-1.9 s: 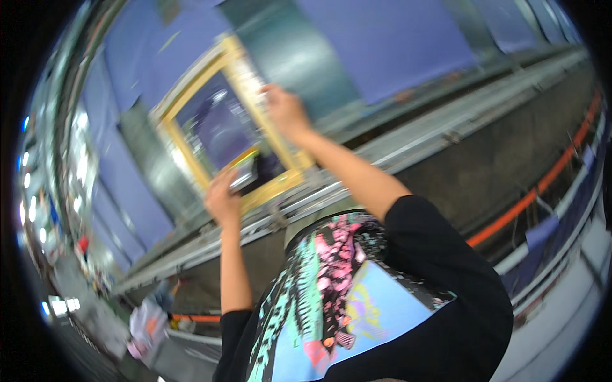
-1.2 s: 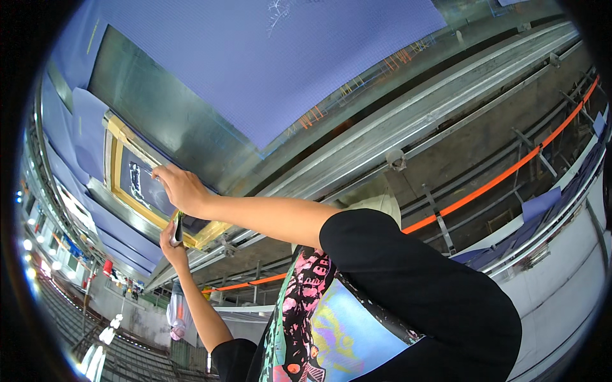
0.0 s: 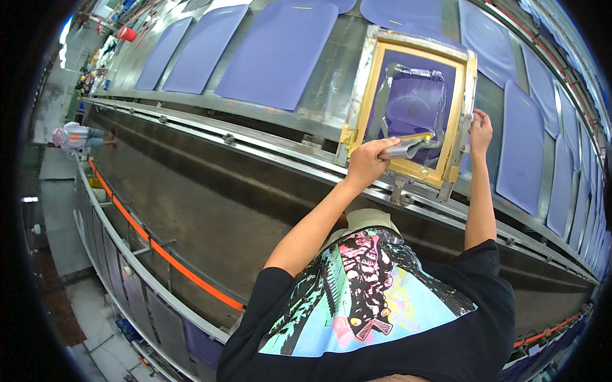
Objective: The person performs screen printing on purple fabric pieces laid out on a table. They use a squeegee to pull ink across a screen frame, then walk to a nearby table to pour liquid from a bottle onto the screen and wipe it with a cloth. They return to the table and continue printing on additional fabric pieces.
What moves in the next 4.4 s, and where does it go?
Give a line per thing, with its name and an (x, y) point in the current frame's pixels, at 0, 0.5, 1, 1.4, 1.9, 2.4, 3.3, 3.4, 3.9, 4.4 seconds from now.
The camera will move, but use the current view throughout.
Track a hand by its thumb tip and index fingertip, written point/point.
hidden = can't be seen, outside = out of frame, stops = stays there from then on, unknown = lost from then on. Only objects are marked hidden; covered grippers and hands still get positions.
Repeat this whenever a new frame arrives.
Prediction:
yellow-edged screen printing frame: (411, 110) (283, 76) (270, 80) stops
metal-handled squeegee: (406, 146) (257, 86) (245, 116) (266, 81) (262, 93) (276, 65) (257, 107) (257, 107) (259, 97) (262, 88)
left hand: (386, 156)/(397, 139) (248, 104)/(245, 95) (233, 125)/(243, 113) (255, 83)/(265, 78) (252, 95)/(263, 91) (266, 66)/(277, 63) (248, 117)/(257, 103) (248, 115)/(258, 104) (250, 103)/(261, 94) (253, 90)/(264, 86)
right hand: (476, 114)/(474, 111) (338, 70)/(338, 67) (320, 76)/(321, 74) (320, 76)/(321, 75) (321, 78)/(321, 77) (320, 77)/(321, 76) (313, 79)/(313, 78) (315, 80)/(315, 79) (318, 80)/(319, 80) (313, 83)/(314, 83)

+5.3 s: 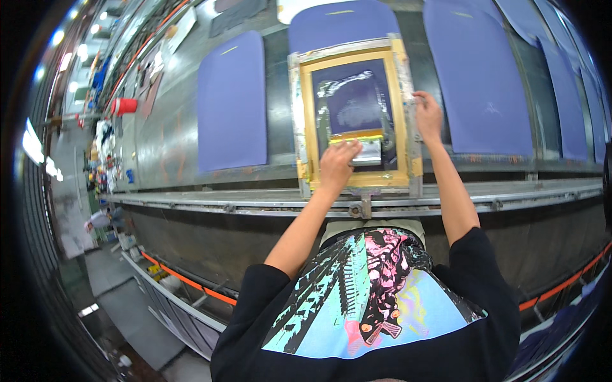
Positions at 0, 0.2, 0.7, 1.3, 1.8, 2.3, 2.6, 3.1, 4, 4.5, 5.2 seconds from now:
yellow-edged screen printing frame: (354, 117) (341, 118) (345, 120) (354, 121) (346, 121) (342, 127) (341, 127) (336, 130) (263, 186) (247, 190) (266, 220)
metal-handled squeegee: (359, 149) (354, 158) (355, 157) (335, 115) (340, 151) (339, 121) (337, 156) (338, 155) (226, 236) (261, 248) (306, 255)
left hand: (349, 159)/(361, 146) (344, 175)/(353, 157) (346, 172)/(354, 154) (316, 131)/(323, 115) (329, 156)/(342, 147) (325, 128)/(337, 121) (323, 159)/(334, 148) (328, 170)/(339, 155) (213, 246)/(225, 225) (255, 261)/(256, 250) (307, 265)/(307, 260)
right hand: (419, 97)/(417, 95) (409, 98)/(406, 96) (412, 105)/(409, 102) (408, 106)/(404, 103) (407, 109)/(405, 108) (404, 114)/(402, 112) (401, 113)/(399, 111) (400, 115)/(397, 112) (381, 131)/(377, 120) (289, 98)/(284, 97) (245, 149)/(241, 151)

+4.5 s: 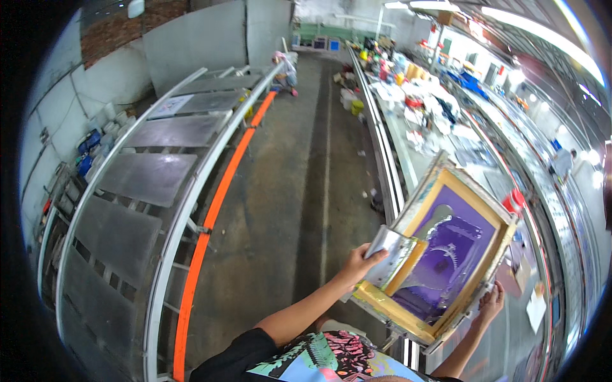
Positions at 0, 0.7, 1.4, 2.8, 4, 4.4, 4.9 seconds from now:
yellow-edged screen printing frame: (442, 253) (412, 268) (429, 187) (377, 100) (362, 81) (354, 77) (355, 75)
metal-handled squeegee: (394, 260) (364, 300) (407, 187) (366, 105) (355, 85) (348, 83) (349, 79)
left hand: (386, 252)/(384, 252) (357, 302)/(355, 300) (404, 180)/(404, 189) (363, 102)/(365, 106) (354, 83)/(355, 86) (346, 81)/(347, 84) (347, 78)/(348, 80)
right hand: (497, 287)/(496, 283) (464, 250)/(461, 247) (479, 208)/(480, 207) (405, 106)/(404, 108) (381, 84)/(381, 85) (368, 76)/(368, 77) (369, 75)/(369, 77)

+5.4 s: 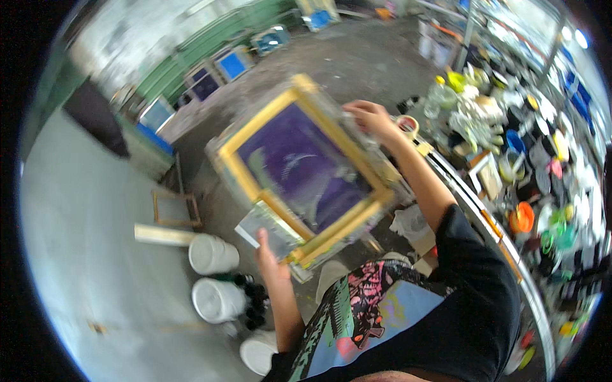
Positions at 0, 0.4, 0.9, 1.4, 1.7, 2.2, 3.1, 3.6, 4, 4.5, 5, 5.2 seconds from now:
yellow-edged screen printing frame: (304, 170) (272, 119) (346, 79) (380, 85) (385, 91) (374, 96) stops
metal-handled squeegee: (272, 227) (238, 146) (315, 71) (359, 70) (370, 77) (371, 89) (400, 86) (378, 90) (365, 100) (339, 101) (382, 83) (391, 85)
clear plastic bottle with yellow cap: (434, 98) (434, 98) (434, 98) (434, 98) (434, 98) (434, 98) (320, 111) (306, 144) (317, 147) (313, 151) (299, 157) (298, 153)
left hand: (261, 232)/(266, 228) (226, 143)/(234, 148) (308, 65)/(312, 70) (358, 63)/(361, 70) (371, 71)/(372, 78) (372, 81)/(373, 89) (393, 84)/(399, 84) (368, 90)/(371, 90) (355, 99)/(363, 98) (333, 98)/(341, 98) (376, 84)/(377, 84) (385, 88)/(386, 87)
right hand: (349, 110)/(345, 111) (298, 83)/(298, 85) (386, 76)/(388, 77) (404, 99)/(407, 103) (400, 103)/(404, 109) (412, 112)/(420, 128) (320, 127)/(319, 141) (309, 157)/(304, 171) (321, 158)/(316, 176) (316, 162)/(311, 179) (304, 169)/(296, 186) (302, 166)/(294, 182)

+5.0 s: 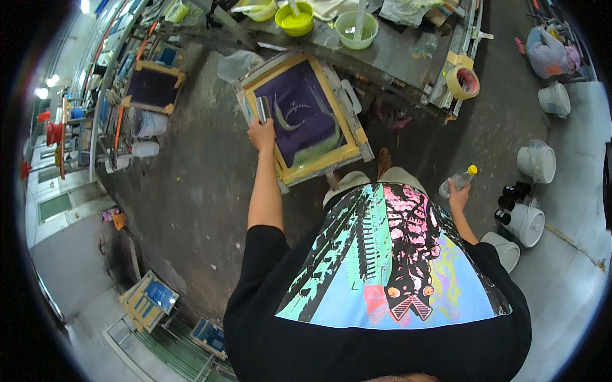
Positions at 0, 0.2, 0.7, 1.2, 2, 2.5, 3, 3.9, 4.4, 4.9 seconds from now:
metal-handled squeegee: (263, 110) (259, 99) (309, 105) (323, 138) (317, 135) (279, 160) (277, 163) (273, 165) (301, 151) (278, 164)
clear plastic bottle with yellow cap: (457, 182) (456, 186) (452, 202) (449, 177) (366, 152) (356, 154) (362, 156) (384, 156) (361, 156) (353, 156)
left hand: (269, 120)/(263, 122) (270, 107)/(261, 107) (293, 108)/(304, 101) (313, 151)/(317, 137) (322, 145)/(320, 145) (283, 169)/(281, 174) (285, 171)/(280, 176) (282, 170)/(277, 175) (305, 157)/(300, 160) (283, 169)/(279, 174)
right hand: (450, 179)/(465, 180) (449, 182)/(464, 183) (445, 196)/(458, 201) (439, 178)/(454, 172) (379, 163)/(373, 137) (371, 159)/(366, 142) (375, 158)/(372, 146) (390, 169)/(390, 141) (377, 164)/(367, 140) (369, 159)/(360, 141)

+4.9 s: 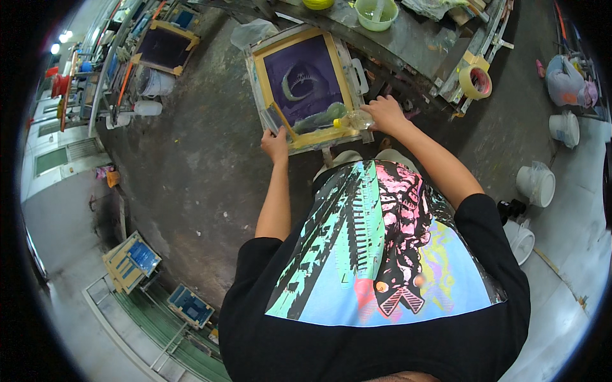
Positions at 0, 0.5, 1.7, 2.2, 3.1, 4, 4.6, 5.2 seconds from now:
yellow-edged screen printing frame: (306, 88) (306, 88) (306, 88) (306, 88) (305, 94) (192, 157) (128, 118) (126, 33)
metal-handled squeegee: (277, 121) (331, 97) (285, 124) (324, 102) (299, 112) (180, 208) (115, 161) (102, 68)
clear plastic bottle with yellow cap: (356, 121) (399, 65) (432, 32) (432, 32) (432, 32) (432, 32) (432, 32) hidden
left hand: (282, 127)/(278, 131) (331, 104)/(329, 105) (281, 140)/(278, 133) (327, 110)/(325, 112) (303, 129)/(296, 139) (172, 210)/(180, 211) (107, 164)/(116, 167) (97, 70)/(103, 69)
right hand: (372, 129)/(365, 109) (394, 79)/(405, 56) (427, 47)/(455, 39) (417, 110)/(426, 100) (345, 77)/(349, 67) (202, 131)/(205, 126) (121, 85)/(125, 86) (126, 13)/(126, 17)

